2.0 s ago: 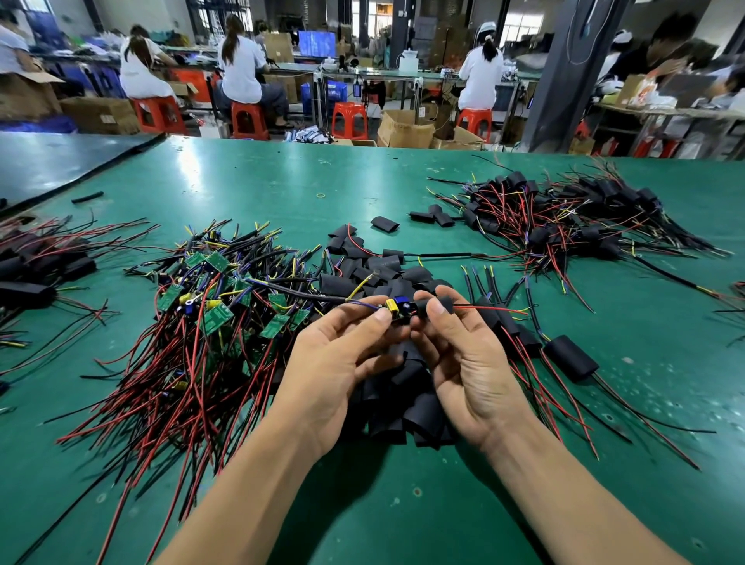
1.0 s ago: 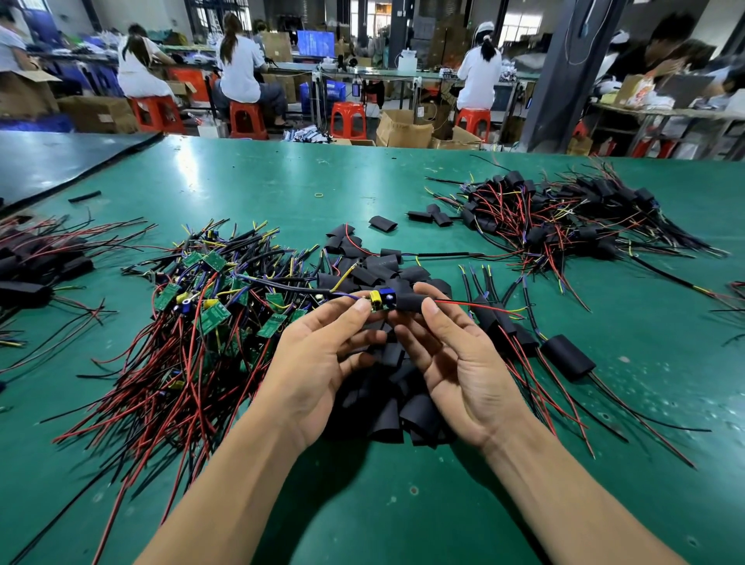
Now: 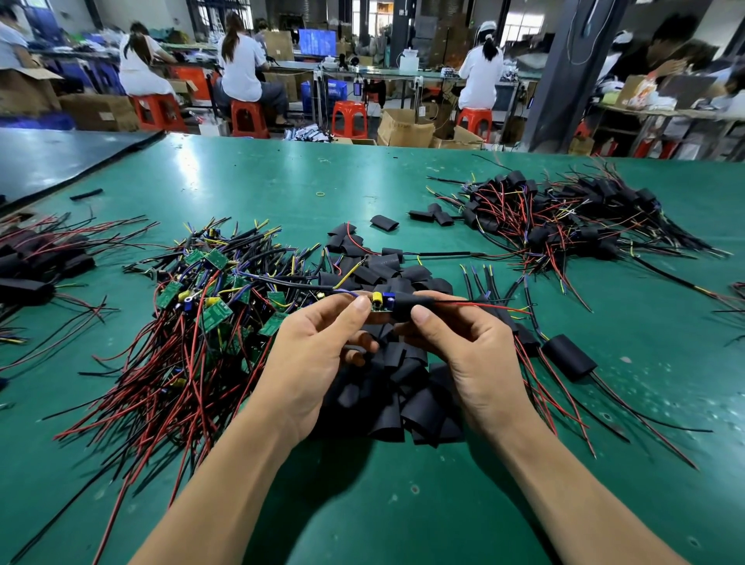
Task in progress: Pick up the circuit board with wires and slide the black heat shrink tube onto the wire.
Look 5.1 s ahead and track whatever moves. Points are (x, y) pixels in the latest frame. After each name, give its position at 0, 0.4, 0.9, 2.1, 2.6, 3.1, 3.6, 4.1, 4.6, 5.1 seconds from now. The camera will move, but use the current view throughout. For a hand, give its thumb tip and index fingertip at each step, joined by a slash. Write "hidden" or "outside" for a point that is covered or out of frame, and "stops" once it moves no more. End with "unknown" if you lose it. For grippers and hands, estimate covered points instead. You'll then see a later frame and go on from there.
green circuit board with wires: (384, 302) (387, 303) (385, 307) (397, 304) (402, 309) stops
left hand: (369, 302)/(382, 302) (374, 303)/(384, 307) (380, 315)/(385, 308) (385, 312)/(397, 294) (390, 315)/(400, 307) (395, 317)/(412, 303) (389, 315)/(403, 304) (390, 315)/(407, 304) (388, 315)/(409, 313) (390, 306)/(402, 300)
right hand: (413, 311)/(413, 297) (417, 307)/(408, 302) (412, 315)/(407, 289) (409, 311)/(390, 300) (394, 322)/(388, 313) (402, 318)/(392, 327) (389, 328)/(387, 310) (426, 293)/(406, 294) (433, 296)/(403, 306) (429, 294)/(401, 306)

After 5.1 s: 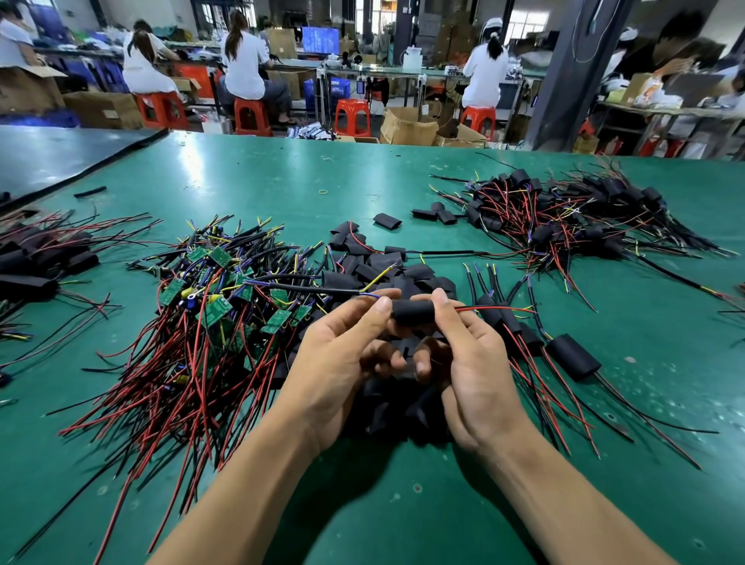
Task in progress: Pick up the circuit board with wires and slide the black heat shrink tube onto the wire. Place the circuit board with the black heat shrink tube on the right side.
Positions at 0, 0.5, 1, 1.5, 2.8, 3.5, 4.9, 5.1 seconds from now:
green circuit board with wires: (407, 311) (396, 307) (410, 317) (408, 313) (400, 318) (401, 316) (396, 322) (395, 325)
black heat shrink tube: (412, 311) (408, 310) (422, 322) (417, 318) (405, 318) (405, 317) (401, 323) (400, 326)
left hand: (394, 305)/(407, 299) (389, 298)/(399, 321) (415, 332)/(415, 328) (404, 325)/(393, 336) (391, 324)/(392, 310) (389, 321)/(387, 316) (386, 325)/(383, 315) (385, 326)/(382, 315)
right hand: (434, 293)/(405, 305) (413, 306)/(407, 315) (414, 312)/(411, 311) (417, 314)/(417, 309) (404, 328)/(408, 306) (399, 330)/(404, 307) (397, 338)/(403, 306) (394, 341)/(402, 306)

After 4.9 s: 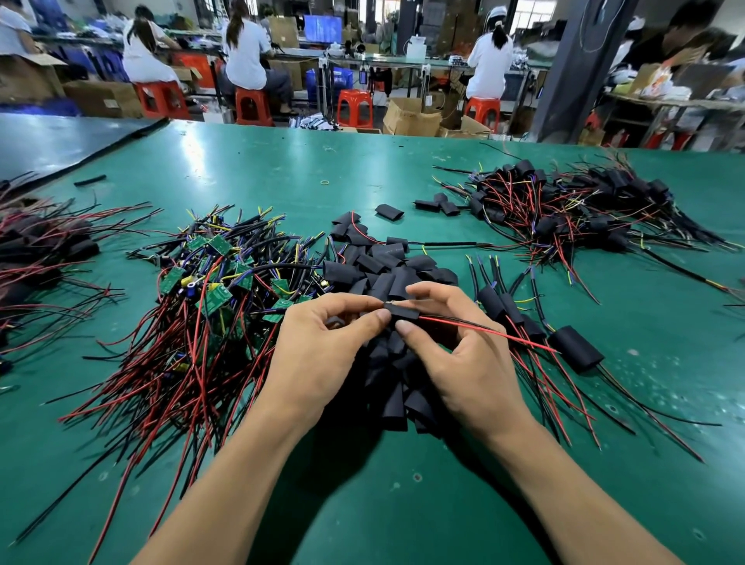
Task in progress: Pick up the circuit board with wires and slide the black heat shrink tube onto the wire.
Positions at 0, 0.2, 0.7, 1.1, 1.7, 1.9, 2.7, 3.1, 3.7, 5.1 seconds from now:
green circuit board with wires: (398, 311) (397, 313) (398, 318) (394, 327) (401, 309) (404, 312) (403, 306) (393, 293) (394, 301) (410, 320)
black heat shrink tube: (403, 312) (402, 315) (404, 320) (401, 328) (411, 312) (415, 319) (416, 312) (407, 297) (407, 304) (416, 320)
left hand: (387, 313)/(384, 303) (386, 314)/(384, 303) (390, 325)/(385, 320) (384, 331)/(377, 326) (388, 312)/(392, 307) (399, 317)/(402, 314) (392, 311)/(388, 301) (382, 300)/(380, 287) (386, 306)/(383, 300) (398, 330)/(396, 319)
right hand: (398, 327)/(405, 294) (395, 330)/(404, 295) (396, 330)/(403, 300) (391, 340)/(394, 306) (416, 315)/(411, 303) (410, 317)/(413, 306) (417, 295)/(414, 297) (417, 308)/(417, 308) (420, 308)/(416, 313) (418, 296)/(403, 320)

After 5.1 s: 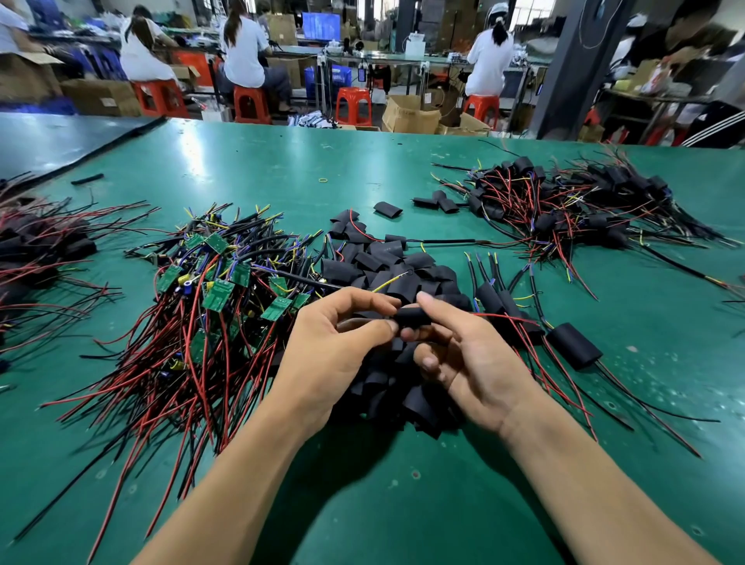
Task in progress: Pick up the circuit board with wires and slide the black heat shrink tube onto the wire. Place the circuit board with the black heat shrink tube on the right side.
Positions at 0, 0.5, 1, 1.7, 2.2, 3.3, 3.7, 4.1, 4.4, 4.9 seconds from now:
green circuit board with wires: (406, 317) (510, 272) hidden hidden hidden hidden hidden hidden hidden hidden
black heat shrink tube: (412, 317) (510, 273) (516, 304) (516, 304) (516, 304) (516, 304) hidden hidden hidden hidden
green circuit board with wires: (276, 309) (276, 309) (276, 309) (276, 309) hidden (388, 305) (395, 307) (346, 268) (323, 257) (322, 261)
black heat shrink tube: hidden hidden hidden hidden (403, 324) (442, 289) (458, 279) (471, 280) (455, 288) (464, 283)
left hand: (395, 327)/(392, 316) (353, 311)/(359, 308) (386, 329)/(360, 306) (421, 352)/(400, 292) (290, 337)/(301, 293) (372, 306)/(371, 293) (384, 309)/(376, 290) (330, 272)/(320, 265) (310, 265)/(299, 259) (311, 268)/(299, 262)
right hand: (415, 293)/(400, 317) (514, 271)/(490, 274) (467, 297)/(459, 292) (403, 318)/(401, 297) (406, 316)/(410, 299) (452, 280)/(446, 270) (479, 260)/(464, 280) (492, 267)/(468, 281) (470, 277)/(455, 293) (477, 273)/(457, 290)

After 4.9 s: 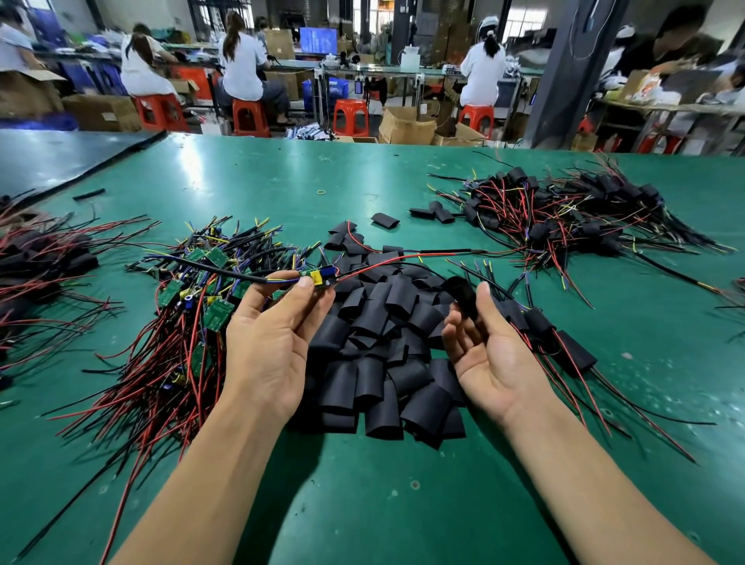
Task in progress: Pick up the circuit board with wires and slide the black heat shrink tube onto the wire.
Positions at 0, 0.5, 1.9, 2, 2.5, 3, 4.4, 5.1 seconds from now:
green circuit board with wires: (321, 276) (331, 287) (391, 305) (390, 305) (388, 301) (400, 308) (408, 312) (399, 328)
black heat shrink tube: (461, 295) (470, 291) (424, 304) (423, 304) (419, 303) (416, 308) (413, 312) (404, 327)
left hand: (311, 283)/(299, 277) (320, 292)/(307, 284) (374, 309)/(373, 304) (373, 307)/(369, 303) (373, 305)/(365, 302) (385, 310)/(377, 308) (386, 319)/(387, 304) (376, 336)/(383, 316)
right hand: (473, 285)/(455, 301) (485, 279)/(469, 300) (435, 299)/(432, 294) (435, 300)/(433, 294) (428, 303)/(425, 300) (427, 304)/(419, 302) (438, 294)/(397, 296) (423, 308)/(393, 308)

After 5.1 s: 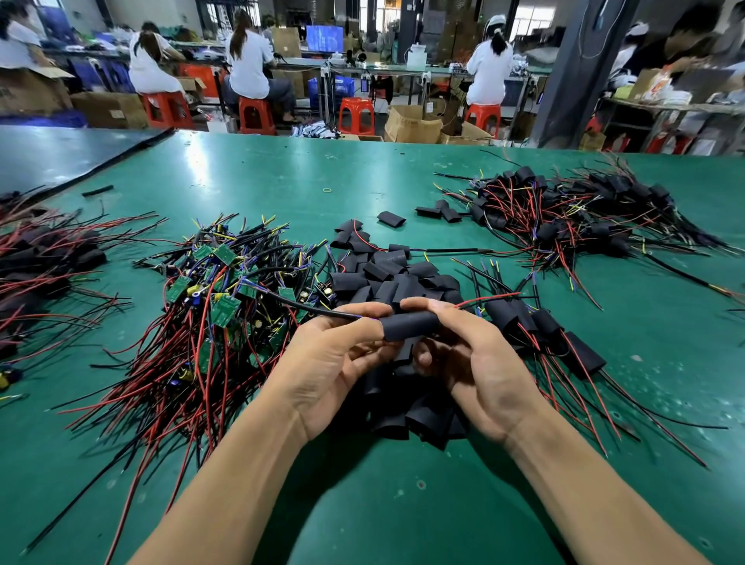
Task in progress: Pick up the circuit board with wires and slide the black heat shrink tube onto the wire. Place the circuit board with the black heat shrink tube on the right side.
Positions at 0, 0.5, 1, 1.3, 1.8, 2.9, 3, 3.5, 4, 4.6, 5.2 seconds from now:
green circuit board with wires: (405, 326) (464, 281) hidden hidden hidden hidden hidden hidden hidden hidden hidden
black heat shrink tube: (410, 325) (465, 283) (502, 316) (501, 316) (514, 326) (521, 344) stops
green circuit board with wires: hidden hidden hidden hidden hidden hidden hidden (306, 316) (307, 313) (310, 309) (313, 303)
left hand: (381, 334)/(389, 314) (354, 312)/(360, 305) (312, 324)/(311, 297) (311, 325)/(315, 282) (301, 325)/(309, 288) (297, 316)/(295, 260) (300, 312)/(297, 260) (297, 330)/(298, 307) (300, 329)/(297, 300) (304, 328)/(302, 303) (310, 306)/(308, 287)
right hand: (429, 306)/(399, 306) (478, 292)/(453, 281) (498, 282)/(480, 292) (514, 289)/(482, 307) (526, 306)/(492, 303) (435, 304)/(424, 322) (435, 305)/(424, 320) (432, 307)/(423, 322) (429, 308)/(419, 323) (429, 308)/(418, 322) (423, 310)/(414, 325)

